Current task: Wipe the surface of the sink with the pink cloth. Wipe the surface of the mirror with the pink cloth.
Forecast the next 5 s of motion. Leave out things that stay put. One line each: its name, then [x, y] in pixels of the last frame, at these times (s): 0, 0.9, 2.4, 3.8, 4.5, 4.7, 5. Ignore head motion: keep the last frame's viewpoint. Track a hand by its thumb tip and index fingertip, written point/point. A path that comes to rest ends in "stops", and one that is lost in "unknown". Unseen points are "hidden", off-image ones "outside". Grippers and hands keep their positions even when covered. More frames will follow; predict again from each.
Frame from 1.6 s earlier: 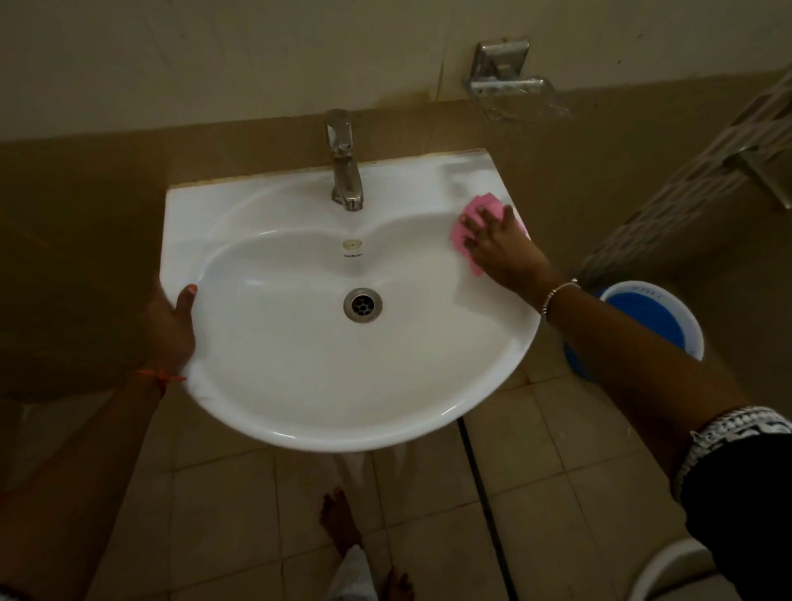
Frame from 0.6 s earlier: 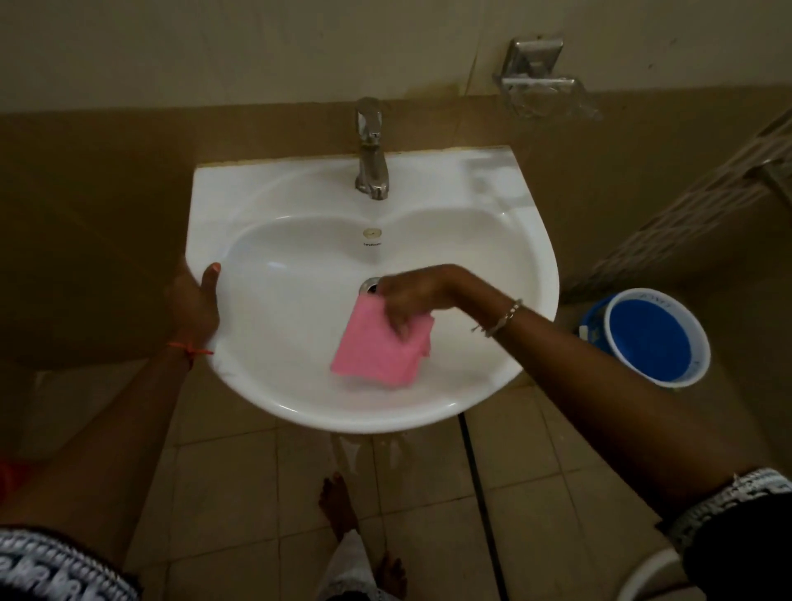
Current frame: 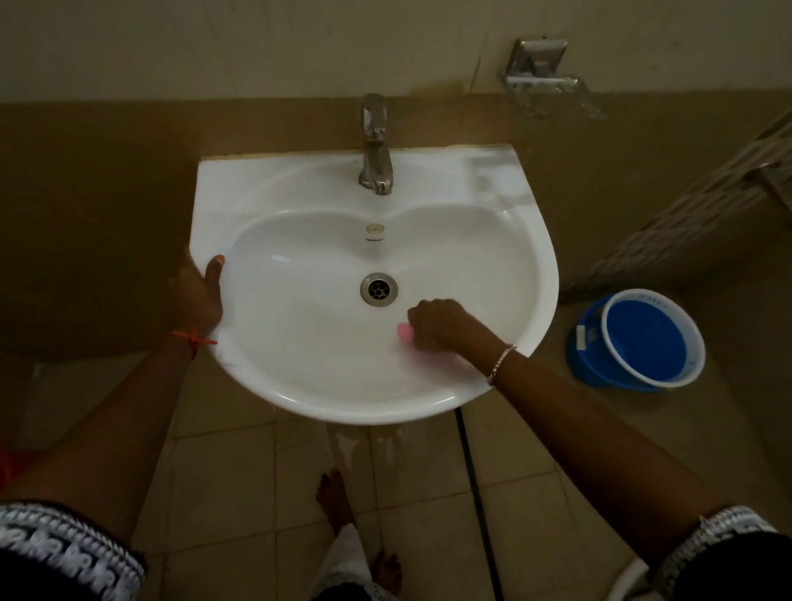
pink cloth: [410, 333] [374, 293] hidden hidden hidden hidden hidden
left hand: [219, 253]/[192, 241] [260, 224]/[256, 223] unknown
right hand: [399, 322]/[419, 326] [411, 310]/[373, 293] unknown

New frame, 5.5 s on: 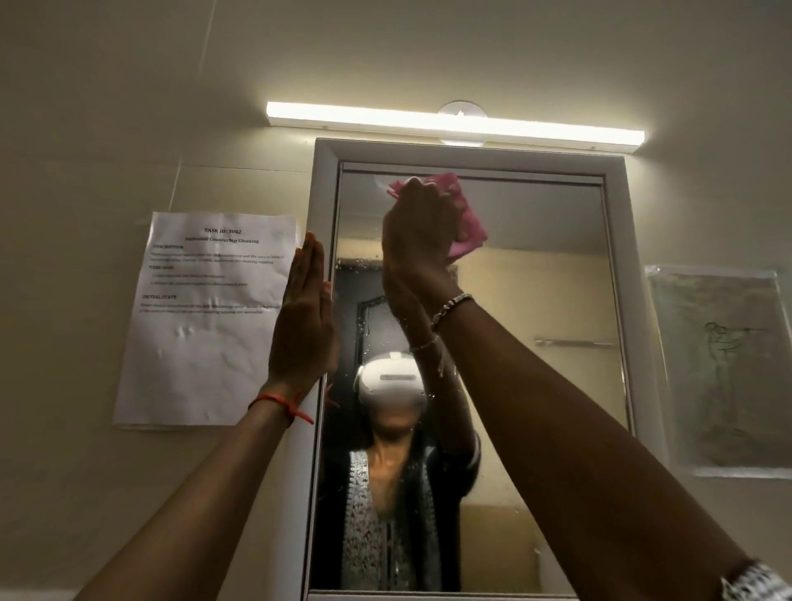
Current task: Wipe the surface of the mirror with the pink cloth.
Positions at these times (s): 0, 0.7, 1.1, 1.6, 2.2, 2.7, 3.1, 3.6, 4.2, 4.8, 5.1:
pink cloth: [443, 217] [371, 255] [419, 262] [534, 260] [594, 277] [493, 274] [380, 261] [377, 294] [454, 300] [551, 303] [604, 304]
right hand: [407, 198]/[404, 194] [349, 276]/[338, 230] [403, 307]/[391, 262] [504, 284]/[505, 250] [564, 268]/[574, 263] [460, 258]/[479, 259] [344, 273]/[351, 250] [358, 334]/[343, 292] [443, 340]/[429, 294] [521, 326]/[523, 281] [564, 321]/[575, 279]

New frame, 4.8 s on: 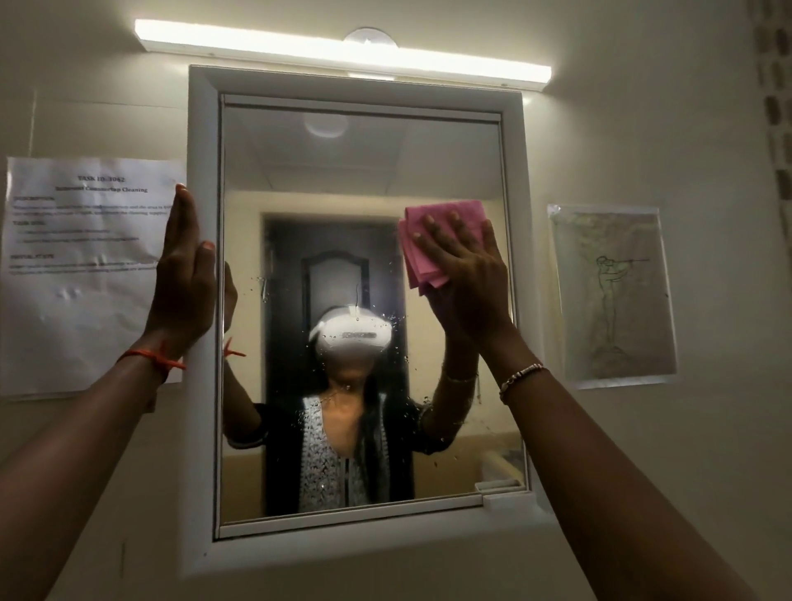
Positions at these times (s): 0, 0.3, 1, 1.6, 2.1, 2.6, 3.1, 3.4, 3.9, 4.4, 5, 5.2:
pink cloth: [447, 243] [494, 242] [447, 276] [276, 276] [297, 304] [378, 298] [484, 295] [477, 311] [335, 319] [258, 352] [370, 354] [432, 350]
left hand: [207, 237]/[182, 188] [205, 238]/[180, 191] [201, 239]/[176, 194] [203, 241]/[188, 205] [199, 238]/[181, 197] [197, 238]/[179, 198] [196, 239]/[179, 200] stops
right hand: [421, 267]/[420, 223] [461, 260]/[469, 218] [412, 268]/[443, 247] [234, 312]/[247, 264] [275, 345]/[266, 303] [359, 331]/[350, 286] [447, 307]/[461, 273] [447, 308]/[475, 281] [286, 330]/[323, 302] [221, 386]/[230, 348] [350, 388]/[335, 347] [412, 376]/[403, 332]

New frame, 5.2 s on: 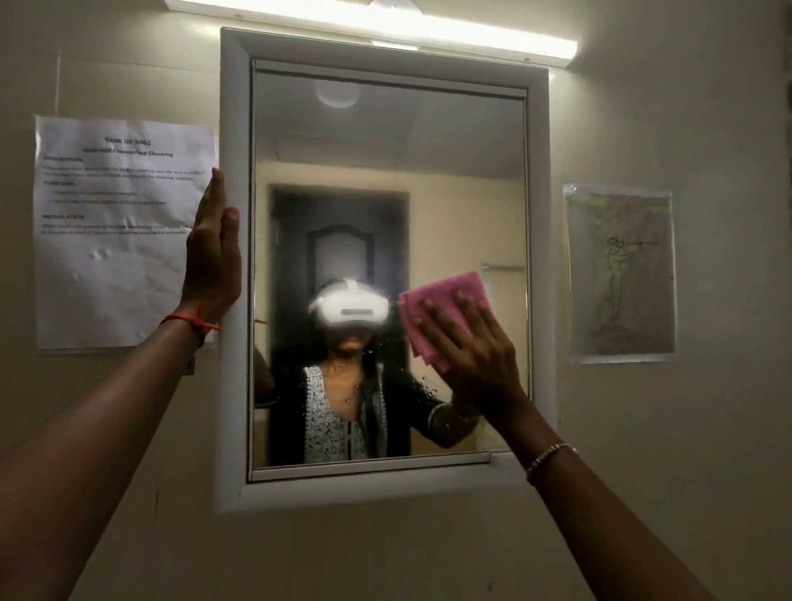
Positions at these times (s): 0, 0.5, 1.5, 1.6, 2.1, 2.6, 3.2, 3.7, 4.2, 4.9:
pink cloth: [449, 318] [535, 340] [288, 355] [277, 371] [332, 414] [479, 395] [494, 408] [335, 450] [287, 477] [480, 458]
left hand: [231, 207]/[211, 170] [229, 210]/[210, 174] [229, 209]/[210, 174] [229, 209]/[210, 174] [229, 210]/[209, 175] [228, 210]/[205, 177] [229, 216]/[205, 186] [253, 317]/[202, 284] [257, 349]/[229, 330] [256, 348]/[229, 337]
right hand: [429, 343]/[424, 301] [503, 329]/[509, 323] [259, 382]/[272, 353] [248, 403]/[256, 369] [320, 442]/[309, 421] [466, 417]/[458, 384] [467, 403]/[475, 403] [310, 482]/[311, 456] [286, 513]/[263, 461] [468, 491]/[469, 471]

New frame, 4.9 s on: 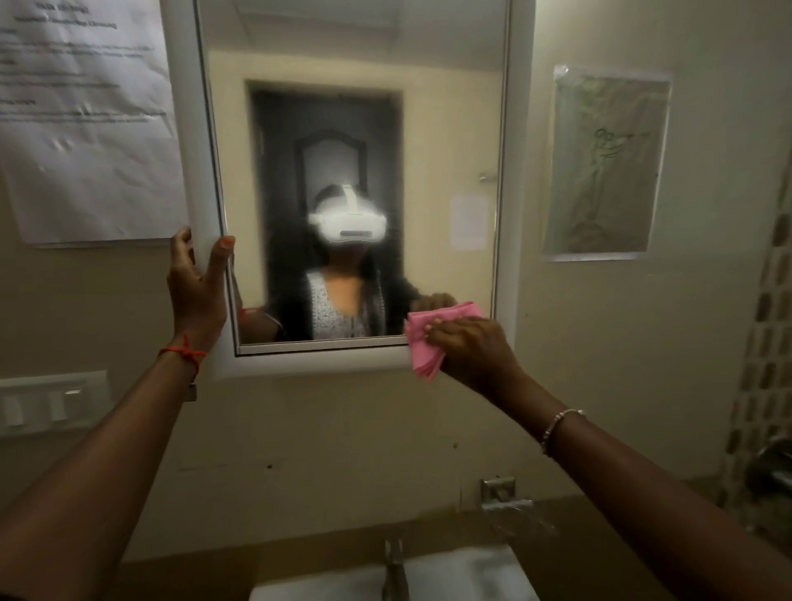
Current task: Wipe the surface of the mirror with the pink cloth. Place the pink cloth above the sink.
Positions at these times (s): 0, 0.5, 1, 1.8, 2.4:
pink cloth: [442, 337] [505, 312] [405, 530] [434, 589] [515, 511]
left hand: [230, 238]/[204, 229] [225, 250]/[184, 240] [374, 504]/[408, 522] [401, 569]/[400, 524] [474, 521]/[469, 502]
right hand: [430, 364]/[432, 347] [512, 290]/[520, 299] [414, 555]/[410, 547] [457, 584]/[452, 567] [558, 500]/[566, 484]

